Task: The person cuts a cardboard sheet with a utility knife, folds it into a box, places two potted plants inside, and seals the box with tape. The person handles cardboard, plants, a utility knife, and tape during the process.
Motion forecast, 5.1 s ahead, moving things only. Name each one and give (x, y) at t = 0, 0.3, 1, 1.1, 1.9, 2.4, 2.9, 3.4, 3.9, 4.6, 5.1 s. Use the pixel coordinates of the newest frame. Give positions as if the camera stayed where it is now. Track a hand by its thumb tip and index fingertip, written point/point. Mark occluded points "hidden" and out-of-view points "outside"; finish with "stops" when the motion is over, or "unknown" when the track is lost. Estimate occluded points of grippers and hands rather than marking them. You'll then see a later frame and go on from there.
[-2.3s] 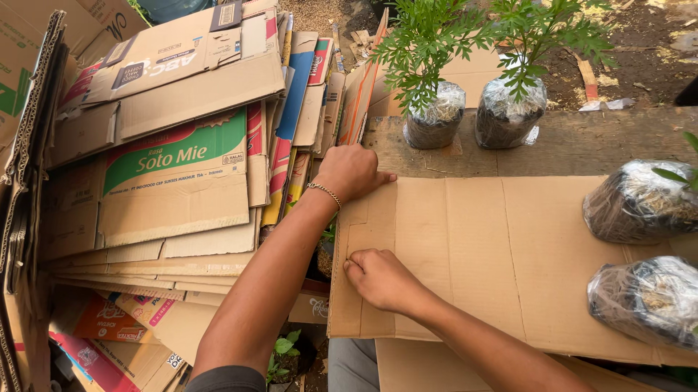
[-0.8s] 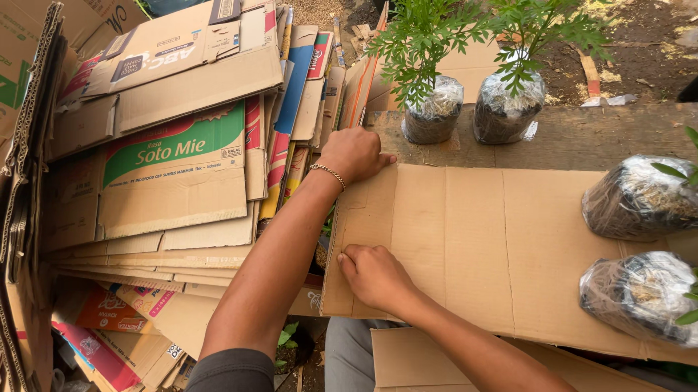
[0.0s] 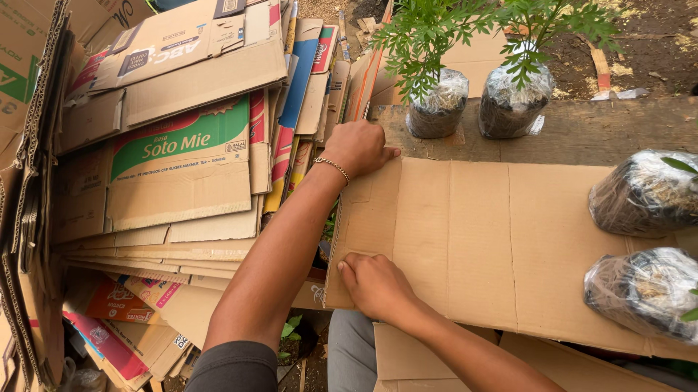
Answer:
large creased cardboard sheet: (510, 248) (511, 246) (511, 244) (511, 249) (532, 257) (532, 257) (532, 257) (532, 257) (530, 254) (562, 275) (560, 275)
utility knife blade: hidden (348, 303) (349, 308) (347, 296) (446, 357) outside (482, 327) (400, 174) (398, 164) (390, 223) (391, 219)
narrow cardboard strip: hidden hidden hidden hidden (314, 251) (372, 307) (438, 372) hidden hidden hidden hidden
left hand: (401, 155)/(372, 155) (400, 156)/(371, 156) (399, 155)/(371, 156) (400, 155)/(372, 156) (370, 157)/(334, 155) (388, 360)/(379, 372) (350, 157)/(345, 145) (350, 178)/(348, 188) (364, 254)/(368, 252) (418, 295)/(426, 263) (409, 295)/(424, 258)
right hand: (343, 266)/(352, 278) (353, 319)/(369, 336) (358, 327)/(369, 344) (354, 304)/(364, 319) (392, 367)/(401, 382) (469, 391)/outside (498, 353)/(499, 371) (404, 189)/(410, 210) (402, 185)/(414, 196) (443, 226)/(438, 221) (438, 219)/(440, 217)

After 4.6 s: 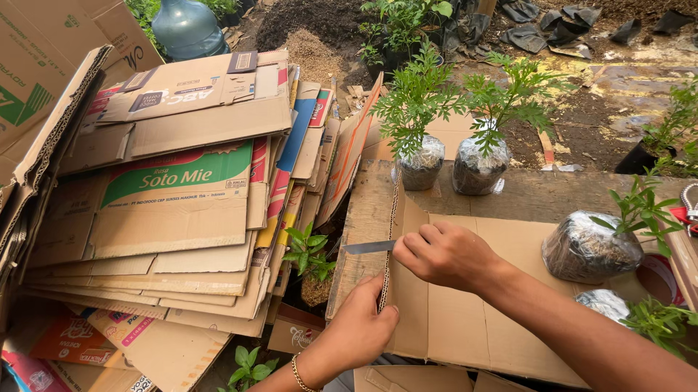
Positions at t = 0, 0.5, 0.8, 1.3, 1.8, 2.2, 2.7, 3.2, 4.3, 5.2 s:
utility knife blade: (373, 247) (374, 244) (379, 245) (412, 228) (376, 236) (398, 217) (378, 236) (380, 217) (387, 231) (362, 210)
left hand: (394, 307)/(402, 282) (386, 308)/(399, 278) (384, 308)/(399, 273) (384, 308)/(398, 275) (384, 313)/(397, 282) (380, 312)/(397, 280) (378, 313)/(395, 286) (382, 309)/(398, 282) (347, 221)/(346, 228) (379, 251)/(351, 224)
right hand: (416, 252)/(412, 247) (412, 246)/(413, 244) (416, 241)/(420, 241) (427, 240)/(436, 237) (412, 227)/(421, 230) (422, 203)/(433, 209) (413, 216)/(428, 219) (416, 201)/(427, 206) (425, 227)/(434, 226) (389, 212)/(395, 213)

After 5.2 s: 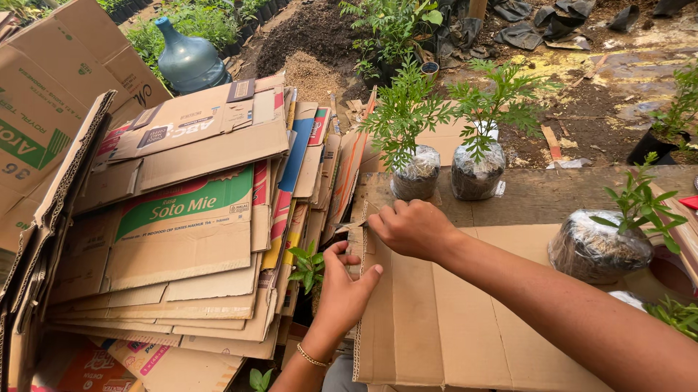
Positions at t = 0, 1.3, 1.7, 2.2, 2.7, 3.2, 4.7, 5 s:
utility knife blade: (361, 224) (386, 192) (381, 221) (373, 248) (364, 240) (350, 233) (359, 177) (379, 201)
left hand: (381, 264)/(352, 239) (368, 265)/(369, 256) (348, 224)/(346, 233) (326, 231)/(360, 235) (377, 305)/(386, 274) (381, 306)/(384, 255) (388, 314)/(384, 261) (373, 309)/(378, 258)
right hand: (388, 224)/(394, 224) (419, 202)/(424, 204) (409, 228)/(417, 226) (401, 241)/(408, 240) (392, 228)/(393, 224) (393, 227)/(399, 229) (390, 185)/(396, 185) (382, 222)/(402, 231)

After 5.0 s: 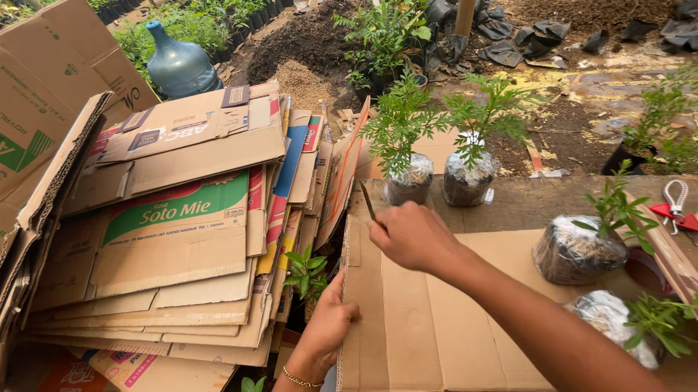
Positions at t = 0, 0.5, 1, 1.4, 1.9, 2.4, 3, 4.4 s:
large creased cardboard sheet: (507, 316) (489, 304) (491, 303) (507, 307) (502, 301) (500, 305) (505, 307) (519, 309)
utility knife blade: (369, 204) outside (631, 358) (643, 344) (646, 348) (650, 353) stops
small plant in plastic-wrapped pot: (579, 249) (579, 249) (579, 249) (579, 249) (579, 249) (579, 249) (579, 249) (450, 246)
small plant in plastic-wrapped pot: (611, 324) (611, 324) (611, 324) (611, 324) (576, 328) (511, 329) (629, 349) (638, 365)
left hand: (361, 311)/(365, 261) (336, 301)/(340, 284) (339, 354)/(338, 303) (350, 345)/(349, 298) (335, 336)/(340, 319) (337, 339)/(341, 317) (339, 344)/(341, 317) (354, 360)/(355, 313)
right hand: (371, 225)/(390, 234) outside (624, 384)/outside (640, 379)/(647, 381) (565, 362)/(608, 301) (539, 360)/(561, 288) (585, 357)/(686, 353) (424, 260)/(477, 236)

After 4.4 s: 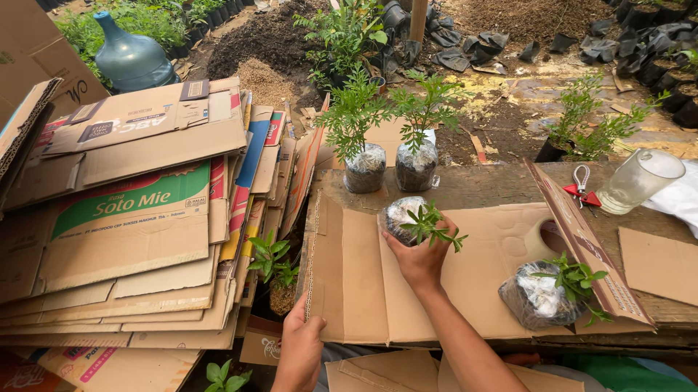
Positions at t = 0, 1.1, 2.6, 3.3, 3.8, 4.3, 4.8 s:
large creased cardboard sheet: (464, 270) (478, 269) (485, 274) (487, 275) stops
small plant in plastic-wrapped pot: (408, 221) (395, 229) (398, 220) stops
small plant in plastic-wrapped pot: (542, 294) (542, 294) (542, 294) (553, 298) (498, 325) (501, 321) (470, 317)
left hand: (324, 319)/(326, 282) (368, 323)/(349, 271) (385, 327)/(370, 271) (379, 311)/(370, 285) (379, 313)/(372, 286) (372, 309)/(379, 293) (371, 309)/(377, 291)
right hand: (386, 235)/(430, 212) (407, 224)/(412, 216) (412, 215)/(426, 203) (514, 314)/(577, 296) (494, 326)/(505, 299) (531, 297)/(466, 313) (504, 295)/(464, 309)

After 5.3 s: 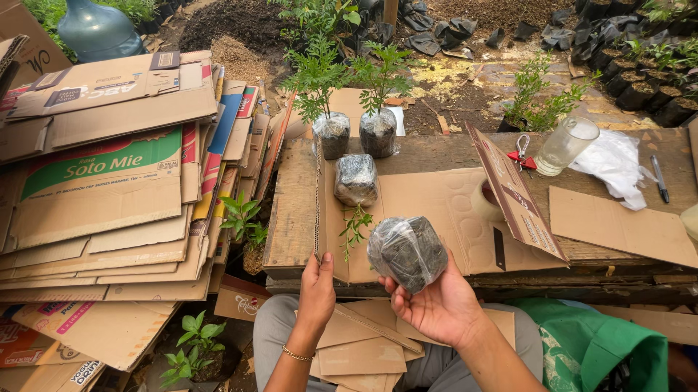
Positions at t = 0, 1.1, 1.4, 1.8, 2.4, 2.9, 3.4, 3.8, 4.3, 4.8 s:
small plant in plastic-wrapped pot: (356, 180) (356, 180) (356, 180) (356, 180) (356, 175) (356, 171) (359, 174) (370, 175) (370, 175) hidden
small plant in plastic-wrapped pot: (408, 253) (407, 246) (382, 248) (365, 250) (367, 248) (367, 248) (367, 248) (376, 248) (378, 250) hidden
left hand: (327, 252)/(336, 243) (338, 258)/(324, 231) (343, 259)/(329, 229) (371, 281)/(325, 234) (373, 280)/(327, 237) (370, 281)/(328, 239) (365, 276)/(332, 235) (370, 283)/(342, 234) (342, 226)/(345, 227) (372, 228)/(349, 202)
right hand: (437, 240)/(387, 262) (416, 243)/(427, 241) (392, 245)/(401, 242) (372, 246)/(381, 239) (374, 163)/(375, 173) (358, 162)/(368, 163) (378, 162)/(393, 163) (387, 250)/(394, 228) (392, 248)/(397, 229) (393, 249)/(392, 229)

